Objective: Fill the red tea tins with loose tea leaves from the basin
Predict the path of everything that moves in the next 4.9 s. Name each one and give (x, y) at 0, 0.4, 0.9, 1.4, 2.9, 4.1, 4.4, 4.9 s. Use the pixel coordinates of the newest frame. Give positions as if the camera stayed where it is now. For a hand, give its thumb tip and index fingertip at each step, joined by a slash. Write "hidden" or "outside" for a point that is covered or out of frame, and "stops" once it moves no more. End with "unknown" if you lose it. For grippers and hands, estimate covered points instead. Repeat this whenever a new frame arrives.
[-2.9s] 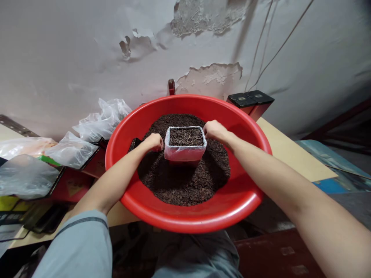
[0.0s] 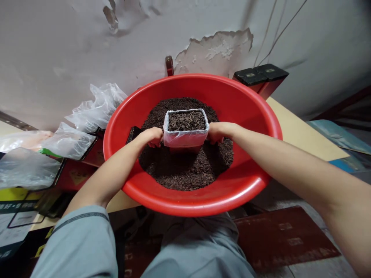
clear plastic liner bag: (185, 134) (185, 134) (185, 138) (188, 135) (191, 115) (185, 114) stops
left hand: (158, 147)/(159, 144) (175, 111)/(176, 106) (180, 136)/(181, 131) (173, 110)/(173, 129) (177, 130)/(178, 105) (149, 109)/(147, 99) (145, 91)/(146, 85) (144, 87)/(144, 74)
right hand: (208, 144)/(209, 139) (194, 107)/(194, 105) (191, 125)/(189, 128) (189, 109)/(193, 120) (212, 114)/(205, 93) (215, 97)/(218, 84) (227, 66)/(241, 46) (234, 56)/(249, 17)

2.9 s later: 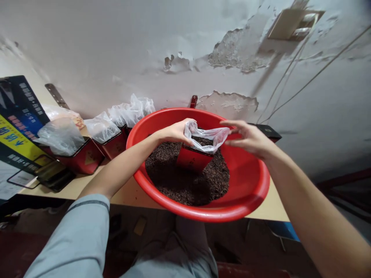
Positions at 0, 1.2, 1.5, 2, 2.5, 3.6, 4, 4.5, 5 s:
clear plastic liner bag: (205, 139) (203, 136) (204, 134) (204, 134) (202, 136) (193, 140) (195, 145) (193, 155) (191, 152)
left hand: (193, 145)/(199, 129) (180, 124)/(179, 117) (183, 112)/(185, 109) (183, 109)/(185, 102) (196, 137)/(199, 136) (188, 149)/(193, 126) (196, 168)/(192, 129) (180, 159)/(206, 139) (188, 168)/(199, 136)
right hand: (223, 142)/(222, 127) (229, 132)/(232, 124) (241, 116)/(251, 109) (246, 112)/(259, 96) (193, 146)/(195, 137) (194, 139)/(197, 145) (194, 141)/(193, 146) (194, 157)/(197, 159) (189, 150)/(190, 153)

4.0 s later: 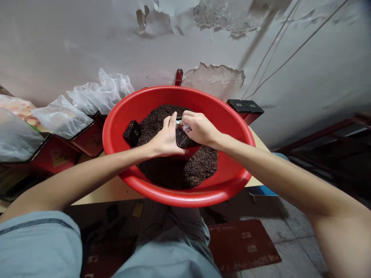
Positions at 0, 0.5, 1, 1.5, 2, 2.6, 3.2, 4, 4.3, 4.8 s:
red tea tin: (184, 141) (184, 146) (183, 146) (183, 154) (183, 146) (179, 157) (188, 152) (184, 153) (183, 152) (181, 151)
clear plastic liner bag: (183, 129) (182, 141) (180, 138) (179, 147) (180, 141) (177, 150) (185, 145) (182, 148) stops
left hand: (187, 154)/(179, 110) (169, 147)/(196, 122) (178, 155)/(187, 119) (168, 143)/(194, 139) (176, 158)/(182, 122) (167, 153)/(201, 138) (182, 171)/(181, 139) (162, 145)/(164, 137) (136, 131)/(135, 127) (139, 128)/(139, 117)
right hand: (182, 125)/(182, 130) (184, 143)/(187, 144) (178, 136)/(178, 139) (179, 146)/(181, 148) (187, 146)/(190, 150) (192, 154)/(186, 159) (191, 169)/(185, 172) (181, 167)/(178, 156) (185, 160)/(179, 155) (190, 157)/(177, 158)

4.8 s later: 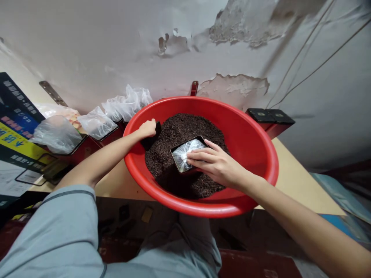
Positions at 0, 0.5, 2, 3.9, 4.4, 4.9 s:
red tea tin: (190, 158) (192, 161) (197, 164) (284, 120) outside (292, 138)
clear plastic liner bag: (188, 154) (201, 142) (203, 146) hidden hidden hidden
black tin lid: (152, 135) (188, 148) (197, 156) (351, 83) outside (305, 129)
left hand: (154, 134)/(155, 124) (190, 168)/(183, 130) (201, 169)/(197, 138) (338, 73)/(315, 90) outside (304, 146)/(310, 135)
right hand: (198, 165)/(185, 164) (202, 165)/(189, 165) (211, 132)/(209, 115) unknown

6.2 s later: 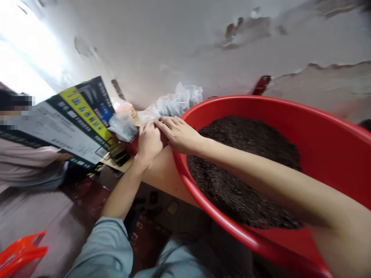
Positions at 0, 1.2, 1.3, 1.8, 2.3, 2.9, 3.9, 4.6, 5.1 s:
red tea tin: (132, 144) (235, 115) (247, 134) (253, 156) (253, 156) (250, 155) (264, 152) (270, 159) (272, 161)
clear plastic liner bag: (123, 126) (276, 54) (288, 76) (274, 121) (270, 128) (252, 138) (263, 143) (275, 152) (276, 154)
left hand: (163, 133)/(165, 124) (216, 116)/(225, 110) (233, 124)/(235, 122) (284, 87)/(265, 94) (234, 121)/(250, 116) unknown
right hand: (168, 136)/(155, 124) (258, 106)/(244, 103) (271, 126)/(257, 123) (331, 106)/(318, 100) (308, 150)/(295, 124) (280, 154)/(267, 138) (285, 163)/(274, 128) (299, 132)/(287, 134) (304, 136)/(308, 133)

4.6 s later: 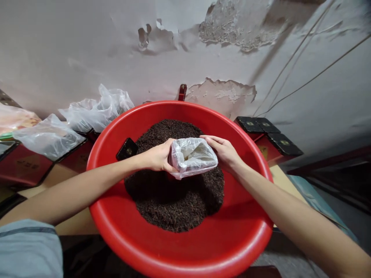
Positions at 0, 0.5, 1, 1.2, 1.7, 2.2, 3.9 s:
red tea tin: (191, 164) (193, 165) (192, 163) (193, 162) (193, 162) (189, 165) (184, 163)
clear plastic liner bag: (194, 156) (194, 157) (193, 155) (193, 156) (193, 155) (192, 156) (185, 155)
left hand: (181, 177)/(183, 145) (177, 181)/(185, 146) (176, 177)/(185, 144) (178, 179)/(186, 145) (179, 177)/(185, 143) (171, 183)/(173, 151) (157, 178)/(172, 146)
right hand: (202, 138)/(199, 138) (206, 140)/(209, 137) (203, 144)/(207, 139) (209, 143)/(211, 135) (197, 154)/(206, 143) (192, 167)/(194, 163) (191, 184)/(182, 161)

